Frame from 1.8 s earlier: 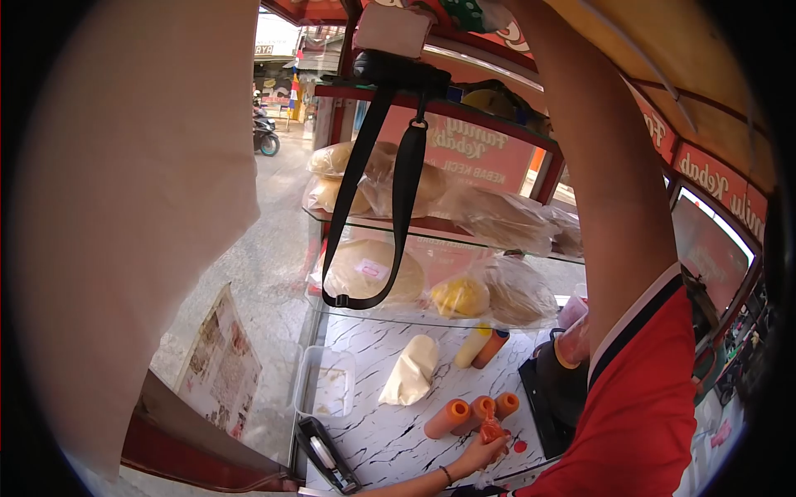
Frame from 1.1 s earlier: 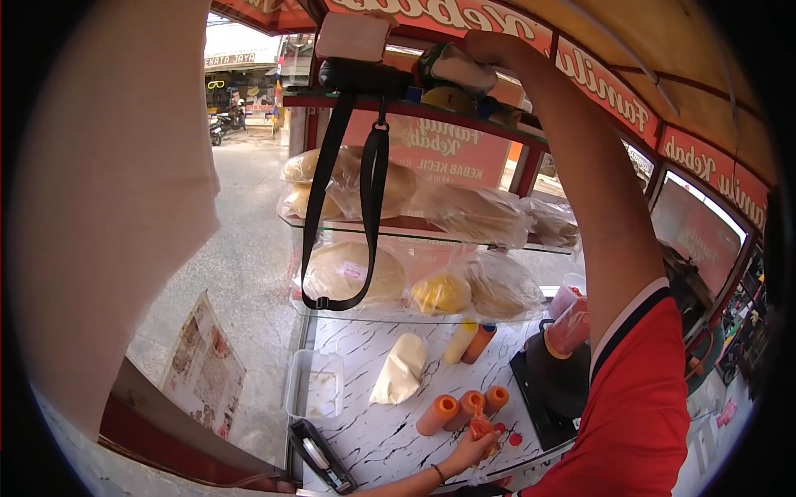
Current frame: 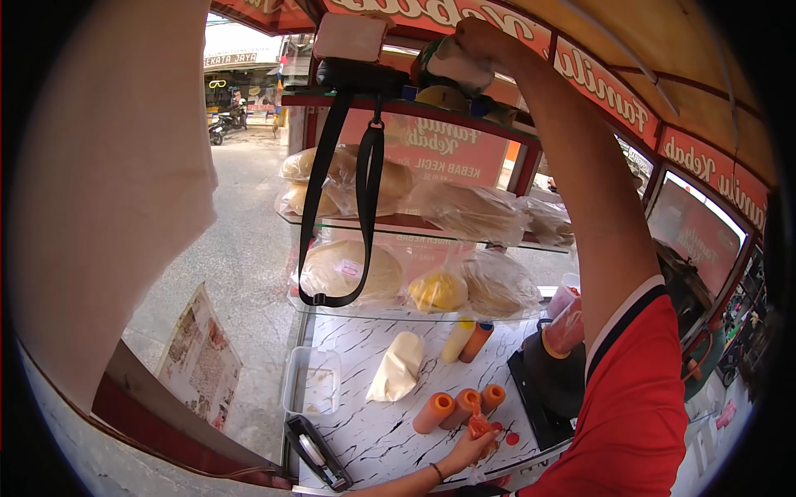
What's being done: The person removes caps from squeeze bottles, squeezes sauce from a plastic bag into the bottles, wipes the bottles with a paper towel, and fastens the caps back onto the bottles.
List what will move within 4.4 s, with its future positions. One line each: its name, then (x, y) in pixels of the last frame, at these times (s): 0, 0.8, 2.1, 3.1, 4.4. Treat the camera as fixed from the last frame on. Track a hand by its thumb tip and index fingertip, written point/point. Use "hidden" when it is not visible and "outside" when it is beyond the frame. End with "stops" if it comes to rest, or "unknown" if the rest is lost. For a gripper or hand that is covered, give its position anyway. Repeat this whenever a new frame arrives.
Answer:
small plastic bag of orange sauce: (479, 425) (479, 426) (472, 420) (465, 442) (464, 459)
white paper towel: hidden hidden (493, 402) (491, 401) (508, 445)
left hand: (498, 430)/(493, 437) (496, 431)/(493, 434) (486, 427)/(484, 425) (474, 448)/(477, 445) (474, 469)/(472, 467)
right hand: (453, 42)/(455, 39) (627, 71)/(630, 62) (491, 413)/(493, 399) (472, 418)/(472, 402) (520, 441)/(521, 430)

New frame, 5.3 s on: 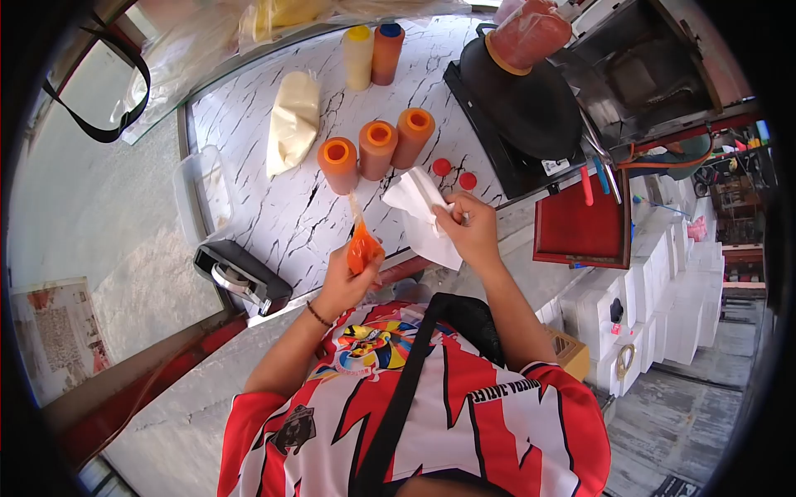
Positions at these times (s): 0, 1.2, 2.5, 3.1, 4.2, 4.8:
small plastic bag of orange sauce: (362, 248) (380, 259) (367, 265) (369, 265) (356, 251) (378, 268)
white paper towel: (424, 215) (384, 213) (378, 232) (370, 229) (370, 231) (391, 239)
left hand: (379, 258)/(379, 253) (385, 272)/(388, 269) (377, 281)/(377, 283) (373, 285)/(372, 282) (386, 251)/(382, 236) (390, 251)/(384, 249)
right hand: (437, 213)/(445, 211) (420, 222)/(404, 198) (380, 248)/(379, 220) (375, 240)/(388, 226) (376, 233)/(378, 233) (407, 221)/(405, 225)

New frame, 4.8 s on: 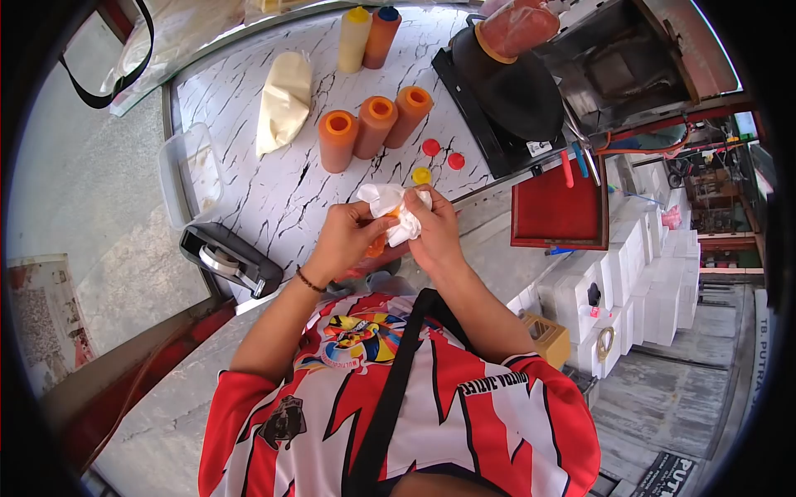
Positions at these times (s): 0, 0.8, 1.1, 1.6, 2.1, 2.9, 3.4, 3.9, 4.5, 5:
small plastic bag of orange sauce: (378, 241) (377, 247) (382, 242) (387, 248) (391, 257) (436, 221) (409, 215) (420, 201) (420, 220) (351, 235)
white paper towel: (394, 209) (395, 212) (397, 216) (408, 222) (426, 222) (537, 256) (461, 240) hidden hidden hidden
left hand: (391, 223)/(383, 222) (394, 220)/(394, 211) (397, 228)/(397, 217) (407, 227)/(402, 225) (410, 236)/(404, 234) (425, 201)/(424, 199) (402, 202)/(394, 195) (402, 187)/(403, 191) (416, 205)/(413, 205) (364, 245)/(378, 252)
right hand: (410, 191)/(408, 195) (401, 201)/(395, 202) (402, 205)/(398, 206) (407, 205)/(405, 208) (436, 198)/(432, 201) (555, 236)/(547, 234) (464, 231)/(466, 235) (464, 237)/(459, 236) (419, 192)/(410, 186) (385, 265)/(380, 260)

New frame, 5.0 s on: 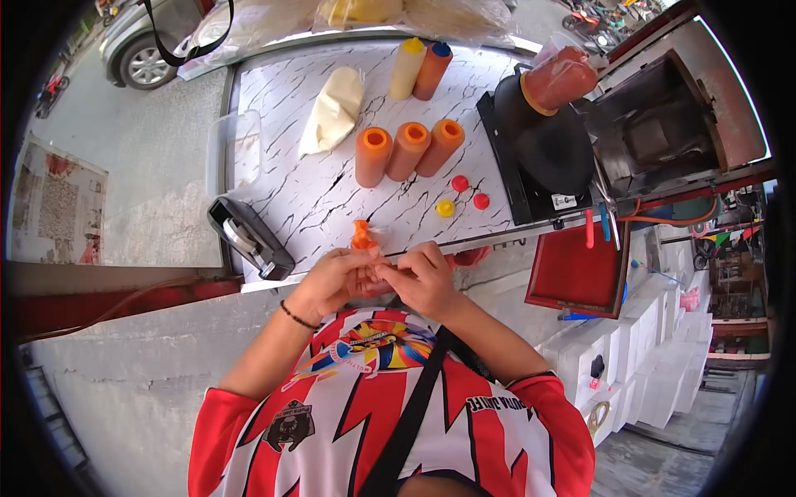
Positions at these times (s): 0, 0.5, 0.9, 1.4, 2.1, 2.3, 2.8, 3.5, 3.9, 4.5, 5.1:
small plastic bag of orange sauce: (363, 239) (389, 227) (429, 247) (419, 258) (383, 261) (365, 253) (365, 233) (375, 240) (375, 239) (376, 239) (446, 268)
left hand: (372, 251)/(384, 262) (384, 246)/(384, 248) (416, 231)/(419, 223) (403, 230)/(413, 220) (367, 243)/(367, 248) (362, 238)/(367, 243) (363, 237)/(364, 243) (376, 238)/(379, 241) (374, 240)/(378, 240) (385, 237)/(385, 232) (464, 274)/(469, 270)
right hand: (387, 274)/(383, 267) (399, 275)/(400, 269) (422, 230)/(426, 231) (416, 223)/(422, 219) (382, 250)/(383, 240) (373, 249)/(376, 241) (374, 249)/(375, 239) (385, 245)/(387, 238) (385, 249)/(387, 238) (392, 245)/(396, 241) (441, 289)/(446, 253)

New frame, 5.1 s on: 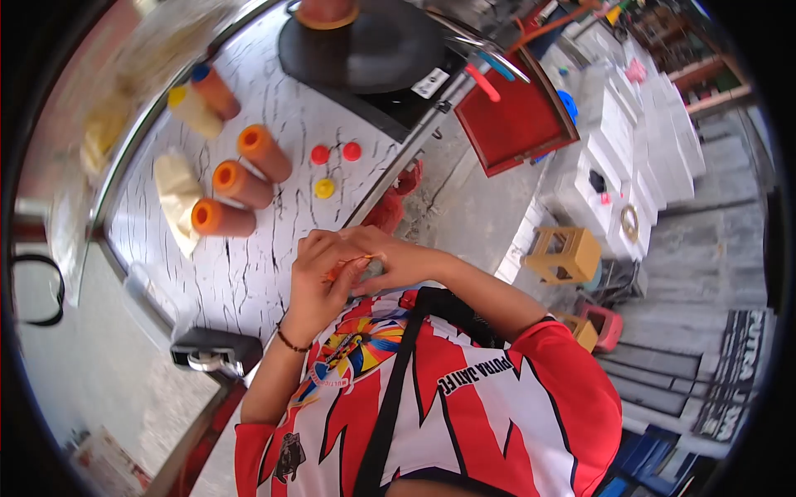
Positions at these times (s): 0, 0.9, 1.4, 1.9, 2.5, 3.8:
small plastic bag of orange sauce: (342, 267) (492, 219) (433, 112) hidden hidden hidden
red bottle cap: (320, 154) (320, 154) (320, 154) (320, 154) (320, 154) (249, 148)
left hand: (358, 263)/(358, 258) (336, 297)/(335, 296) (322, 338)/(324, 339) (352, 363)/(355, 365) (240, 250)/(216, 245) (262, 258)/(234, 256)
right hand: (359, 283)/(336, 249) (495, 213)/(493, 210) (438, 117)/(441, 110) (484, 183)/(479, 176) (399, 179)/(393, 165) (255, 139)/(238, 144)

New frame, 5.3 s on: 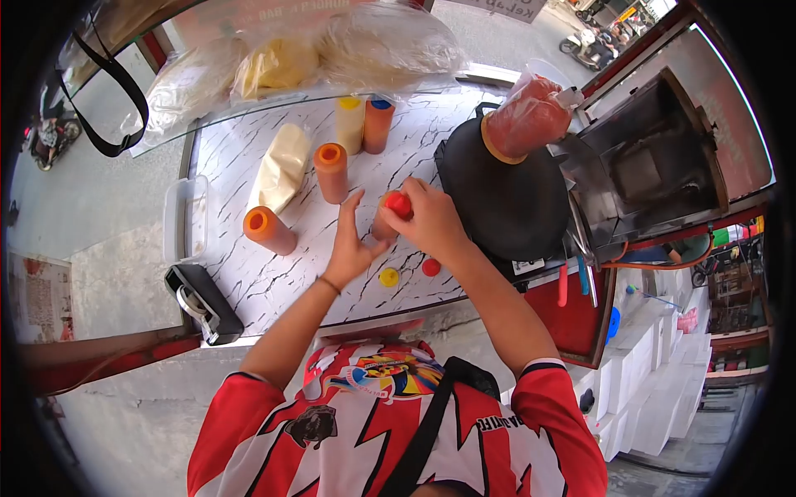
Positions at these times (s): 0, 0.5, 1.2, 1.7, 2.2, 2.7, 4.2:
orange sauce squeeze bottle: (331, 171) (331, 171) (329, 188) (326, 255) (317, 264) (334, 267) (328, 209)
red bottle cap: (430, 267) (430, 267) (405, 277) (322, 248) (336, 242) (354, 242) (333, 194)
yellow bottle cap: (388, 276) (388, 276) (388, 276) (388, 276) (388, 276) (388, 276) (253, 209)
left hand: (394, 249)/(375, 199) (396, 233)/(381, 193) (351, 200)/(329, 182) (347, 269)/(337, 236) (355, 312)/(323, 266) (369, 296)/(323, 256) (288, 230)/(268, 207)
right hand: (386, 207)/(407, 196) (398, 204)/(417, 192) (405, 284)/(403, 267) (337, 259)/(321, 255) (324, 251)/(340, 238) (340, 253)/(351, 241) (258, 235)/(255, 227)

